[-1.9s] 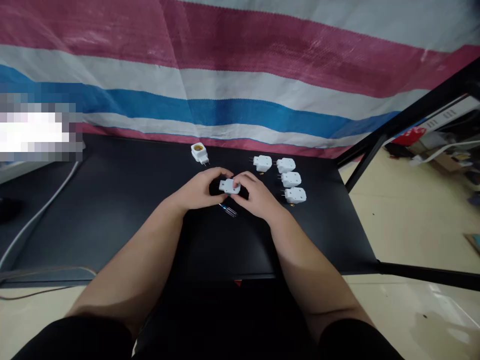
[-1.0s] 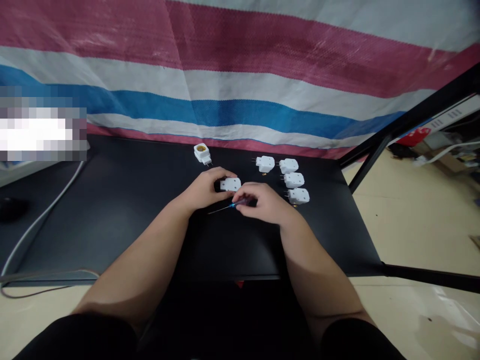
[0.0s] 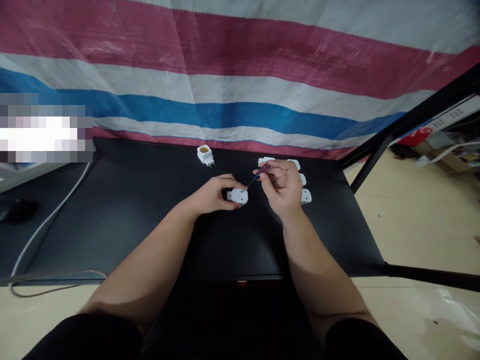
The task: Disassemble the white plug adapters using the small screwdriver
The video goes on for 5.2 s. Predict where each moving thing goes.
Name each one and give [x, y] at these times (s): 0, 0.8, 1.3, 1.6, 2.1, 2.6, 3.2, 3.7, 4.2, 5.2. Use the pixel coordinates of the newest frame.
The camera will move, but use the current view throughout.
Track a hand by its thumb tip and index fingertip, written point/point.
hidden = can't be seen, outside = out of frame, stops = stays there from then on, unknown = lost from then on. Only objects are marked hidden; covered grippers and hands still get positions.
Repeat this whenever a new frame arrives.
small blue-handled screwdriver: [257, 176] [250, 179] [250, 182] [251, 184] [252, 186] [249, 183] [253, 186] [255, 185] [252, 186] [247, 182]
right hand: [262, 175]/[267, 163] [256, 173]/[254, 168] [257, 174]/[253, 172] [255, 176]/[254, 175] [256, 179]/[251, 178] [254, 178]/[250, 175] [256, 175]/[260, 179] [257, 175]/[263, 177] [253, 178]/[258, 174] [247, 182]/[248, 162]

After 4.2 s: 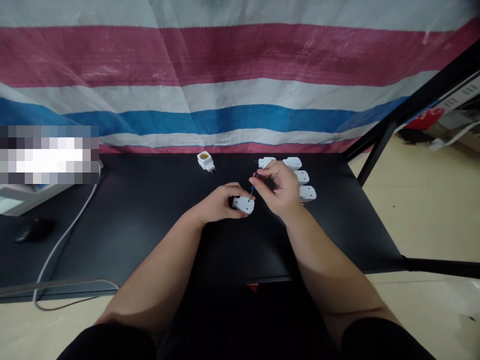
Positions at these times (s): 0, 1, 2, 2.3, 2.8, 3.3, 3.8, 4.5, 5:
left hand: [247, 216]/[254, 201] [247, 208]/[250, 198] stops
right hand: [254, 180]/[257, 176] [248, 184]/[247, 165] [259, 181]/[255, 175] [253, 185]/[256, 179] [253, 186]/[250, 181] [253, 182]/[249, 179] [250, 184]/[250, 182] [255, 183]/[253, 182] [254, 183]/[249, 177]

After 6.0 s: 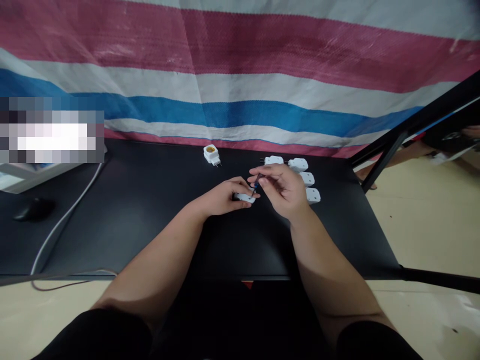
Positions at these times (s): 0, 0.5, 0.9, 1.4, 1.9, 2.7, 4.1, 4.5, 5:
left hand: [251, 206]/[256, 202] [251, 206]/[259, 200] [251, 206]/[259, 200] [251, 206]/[260, 197] [251, 206]/[260, 196] [251, 206]/[257, 199] [251, 206]/[258, 198] [252, 206]/[258, 197] [250, 207]/[257, 191]
right hand: [260, 182]/[256, 171] [260, 181]/[255, 169] [260, 179]/[256, 168] [262, 173]/[259, 156] [266, 168]/[264, 156] [261, 183]/[251, 177] [259, 187]/[258, 186] [263, 178]/[267, 180] [262, 175]/[269, 176]

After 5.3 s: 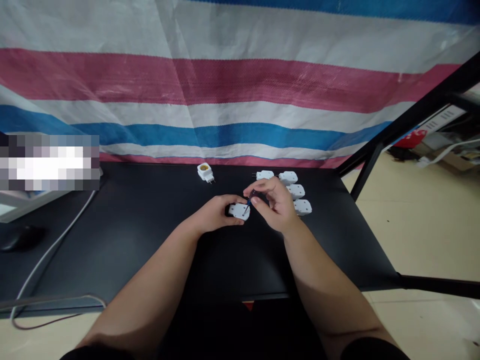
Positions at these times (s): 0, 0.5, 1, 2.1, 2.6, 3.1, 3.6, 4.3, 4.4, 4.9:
white plug adapter: [239, 211] [239, 205] [221, 192] [223, 197] [218, 193] stops
small blue-handled screwdriver: [250, 201] [257, 190] [262, 182] [257, 190] [252, 191] [251, 188] [250, 189] [248, 191] [248, 190] [248, 194]
left hand: [245, 224]/[248, 205] [244, 218]/[243, 197] [227, 187]/[227, 183] [238, 195]/[233, 193] [232, 191]/[227, 191] [227, 191]/[222, 192] [228, 195]/[224, 192] [227, 191]/[222, 192] [230, 194]/[224, 194] [230, 196]/[224, 196]
right hand: [253, 199]/[255, 192] [258, 189]/[266, 172] [265, 183]/[267, 179] [259, 182]/[265, 194] [251, 187]/[254, 194] [248, 191]/[250, 187] [250, 187]/[252, 192] [246, 192]/[250, 192] [249, 187]/[254, 195] [248, 186]/[255, 201]

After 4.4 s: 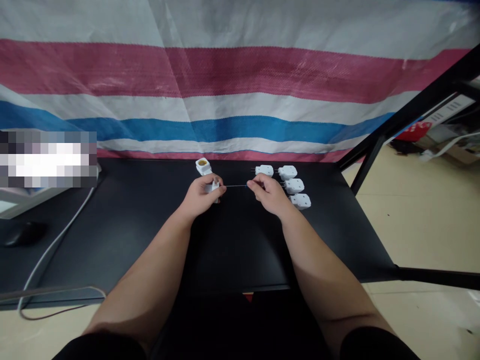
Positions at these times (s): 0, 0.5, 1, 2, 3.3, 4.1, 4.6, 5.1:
white plug adapter: [215, 190] [214, 191] [205, 179] [192, 173] stops
small blue-handled screwdriver: [245, 185] [246, 189] [243, 194] [237, 204] stops
white plug adapter: [264, 171] [264, 171] [264, 171] [257, 174] [232, 189] [233, 191] [229, 192] [223, 184]
left hand: [228, 189]/[222, 190] [228, 191]/[222, 191] [204, 175]/[196, 166] [197, 177]/[185, 166] [235, 196]/[237, 183] [235, 196]/[240, 182] [235, 200]/[238, 184] [229, 192]/[220, 182]
right hand: [246, 182]/[253, 190] [245, 181]/[253, 196] [241, 193]/[246, 195] [255, 185]/[251, 172] [235, 201]/[237, 185] [236, 201]/[238, 187] [235, 202]/[242, 191] [240, 192]/[250, 181]

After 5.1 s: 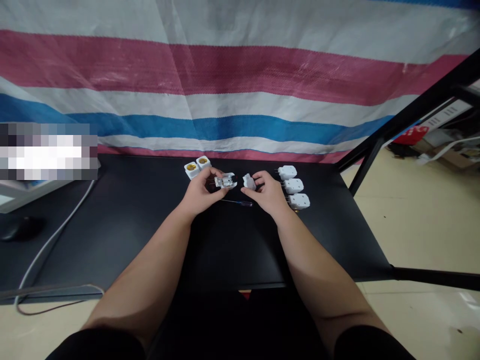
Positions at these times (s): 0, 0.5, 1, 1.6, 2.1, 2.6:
white plug adapter: [225, 181] [230, 186] [233, 193] [231, 188] stops
white adapter cover: [249, 182] [246, 192] stops
left hand: [229, 190]/[221, 180] [232, 196]/[226, 182] [235, 204]/[235, 178] [233, 202]/[233, 182] [233, 200]/[234, 178] [238, 206]/[239, 183]
right hand: [241, 190]/[251, 180] [239, 195]/[239, 181] [241, 193]/[236, 189] [241, 195]/[237, 192] [236, 192]/[242, 187] [239, 191]/[238, 190]

